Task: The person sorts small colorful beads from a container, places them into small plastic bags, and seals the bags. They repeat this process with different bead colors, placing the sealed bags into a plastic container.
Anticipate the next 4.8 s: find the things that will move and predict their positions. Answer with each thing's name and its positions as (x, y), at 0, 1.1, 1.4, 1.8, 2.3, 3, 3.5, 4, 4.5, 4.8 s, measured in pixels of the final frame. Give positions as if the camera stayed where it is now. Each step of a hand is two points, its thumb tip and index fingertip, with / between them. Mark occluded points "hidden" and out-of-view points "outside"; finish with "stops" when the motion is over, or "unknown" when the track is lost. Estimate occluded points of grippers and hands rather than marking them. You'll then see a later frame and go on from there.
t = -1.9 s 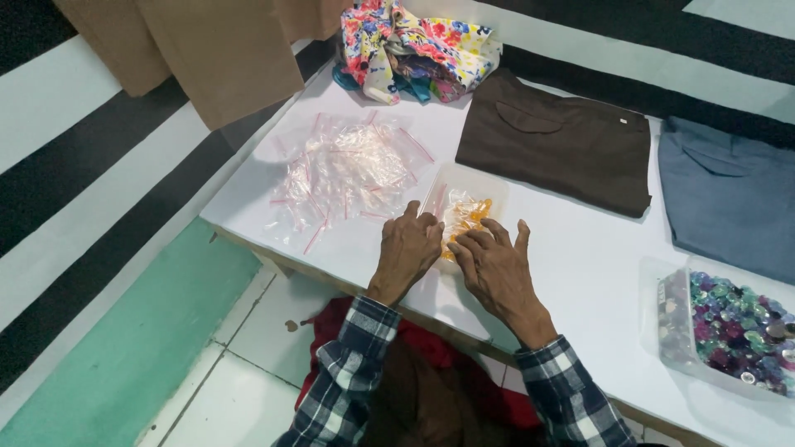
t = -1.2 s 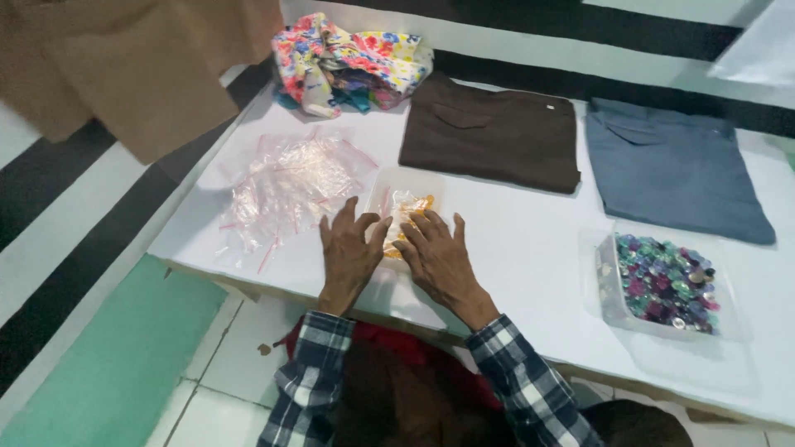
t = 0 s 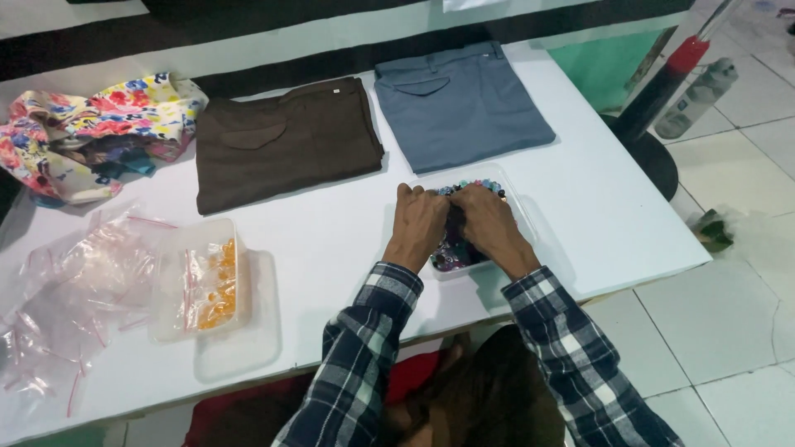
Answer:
small bunch of teal beads: hidden hidden hidden hidden hidden hidden hidden hidden (355, 220) (335, 249)
left hand: (436, 212)/(440, 214) (435, 195)/(435, 191) (434, 202)/(438, 199) (434, 208)/(444, 205) (435, 212)/(444, 204) (433, 210)/(444, 204) (437, 206)/(447, 201) (445, 206)/(451, 199) (358, 224)/(354, 217) (334, 259)/(333, 248)
right hand: (464, 222)/(451, 204) (457, 226)/(444, 222) (471, 193)/(461, 186) (470, 198)/(464, 191) (471, 195)/(467, 188) (469, 202)/(465, 196) (472, 211)/(460, 200) (458, 203)/(452, 193) (361, 220)/(356, 212) (341, 253)/(339, 244)

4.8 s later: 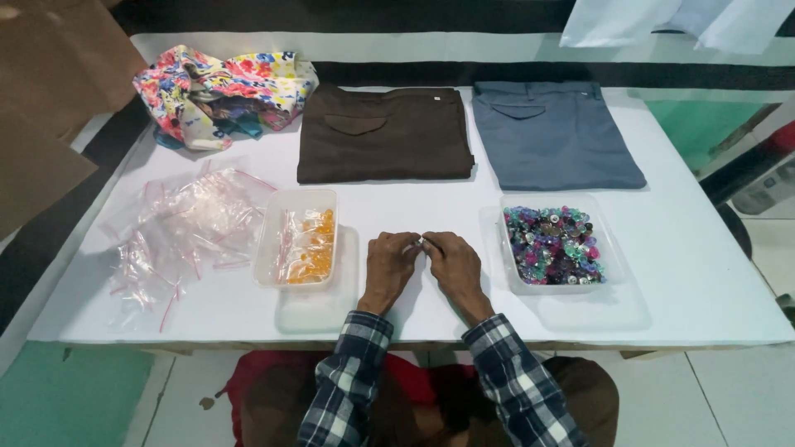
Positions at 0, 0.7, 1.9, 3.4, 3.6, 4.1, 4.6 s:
left hand: (417, 249)/(419, 239) (418, 254)/(424, 240) (518, 227)/(521, 224) (527, 220)/(532, 219) (528, 225)/(533, 224) (521, 232)/(526, 227) (527, 234)/(539, 221)
right hand: (428, 245)/(425, 237) (430, 252)/(426, 236) (549, 222)/(542, 210) (542, 253)/(536, 249) (551, 242)/(541, 235) (547, 236)/(539, 229) (540, 234)/(536, 229)

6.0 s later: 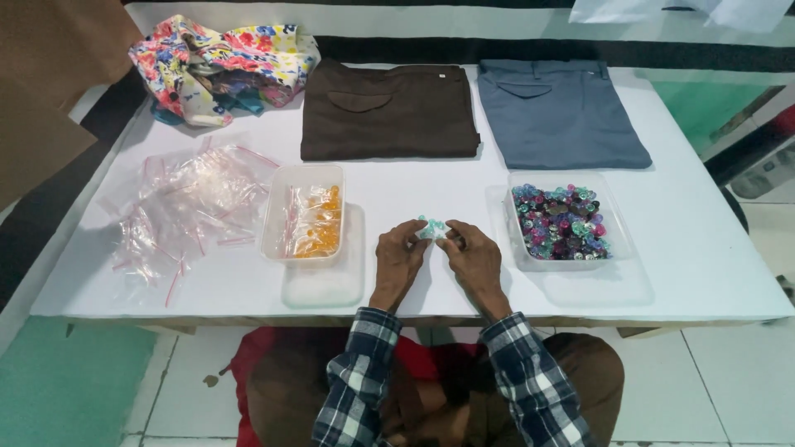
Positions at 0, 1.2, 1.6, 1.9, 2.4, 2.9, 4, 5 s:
left hand: (427, 240)/(426, 223) (519, 206)/(530, 201) (517, 201)/(524, 204) (530, 204)/(531, 206) (553, 201)/(563, 197) (541, 209)/(546, 195) (420, 242)/(418, 228) (421, 243)/(417, 228)
right hand: (440, 240)/(449, 223) (537, 205)/(530, 202) (555, 207)/(553, 196) (562, 229)/(553, 223) (573, 209)/(571, 194) (550, 208)/(554, 191) (439, 243)/(447, 226) (437, 241)/(444, 221)

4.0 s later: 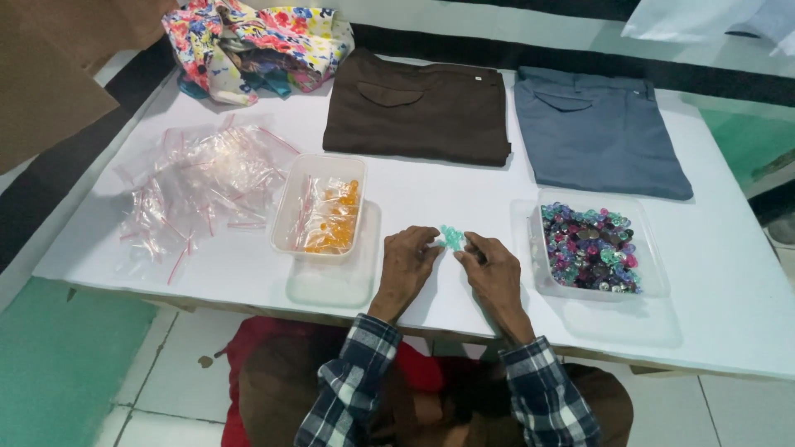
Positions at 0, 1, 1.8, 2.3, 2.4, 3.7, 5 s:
left hand: (439, 248)/(439, 233) (440, 249)/(437, 233) (440, 246)/(442, 225) (438, 246)/(443, 226) (438, 246)/(440, 224) (427, 278)/(429, 256) (189, 239)/(194, 225)
right hand: (458, 252)/(468, 234) (457, 249)/(466, 229) (454, 246)/(451, 225) (454, 246)/(456, 227) (453, 246)/(457, 227) (454, 250)/(461, 227) (216, 248)/(199, 224)

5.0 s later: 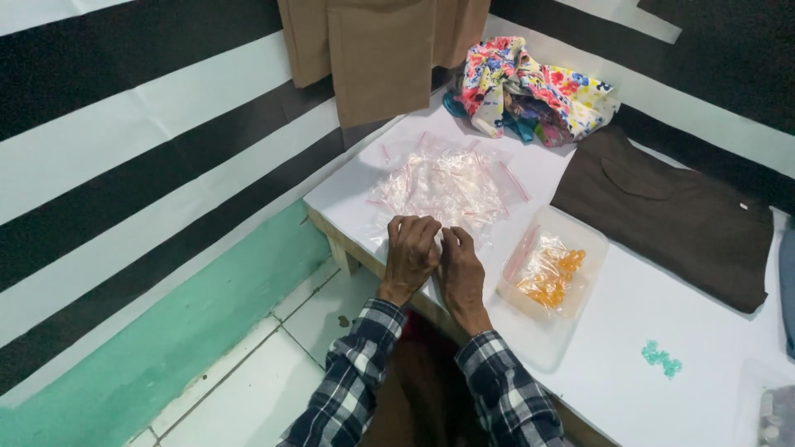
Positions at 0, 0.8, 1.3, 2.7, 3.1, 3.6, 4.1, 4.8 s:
small clear zip bag: (440, 236) (552, 332) (700, 401) (726, 383) (723, 378) (719, 378) (727, 389) (713, 391)
left hand: (432, 237)/(442, 228) (542, 323)/(542, 320) (692, 392)/(682, 380) (714, 404)/(719, 371) (687, 388)/(727, 382) (724, 397)/(713, 370) (740, 417)/(737, 374) (684, 362)/(677, 358)
right hand: (442, 253)/(442, 229) (579, 338)/(561, 336) (733, 402)/(706, 404) (693, 413)/(726, 393) (721, 402)/(741, 381) (721, 403)/(741, 392) (740, 410)/(741, 398) (762, 422)/(767, 416)

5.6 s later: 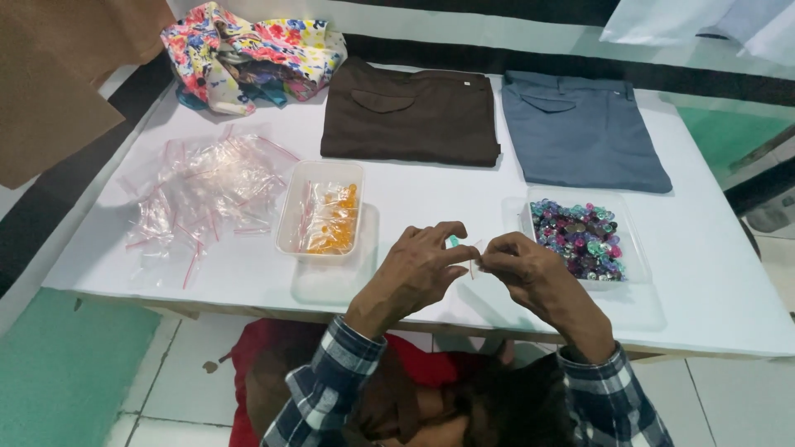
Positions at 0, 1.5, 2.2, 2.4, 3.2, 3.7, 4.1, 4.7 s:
small clear zip bag: (475, 257) (450, 250) (435, 236) (435, 236) (431, 243) (421, 241) (425, 246) (416, 243)
left hand: (463, 271)/(481, 256) (445, 246)/(445, 244) (424, 237)/(426, 233) (425, 236)/(429, 235) (428, 238)/(428, 236) (413, 241)/(415, 237) (421, 242)/(423, 237) (408, 241)/(409, 238)
right hand: (490, 270)/(477, 269) (469, 252)/(456, 245) (460, 248)/(460, 234) (467, 251)/(465, 240) (446, 224)/(437, 212) (458, 247)/(458, 238) (437, 232)/(434, 216) (455, 239)/(453, 229)

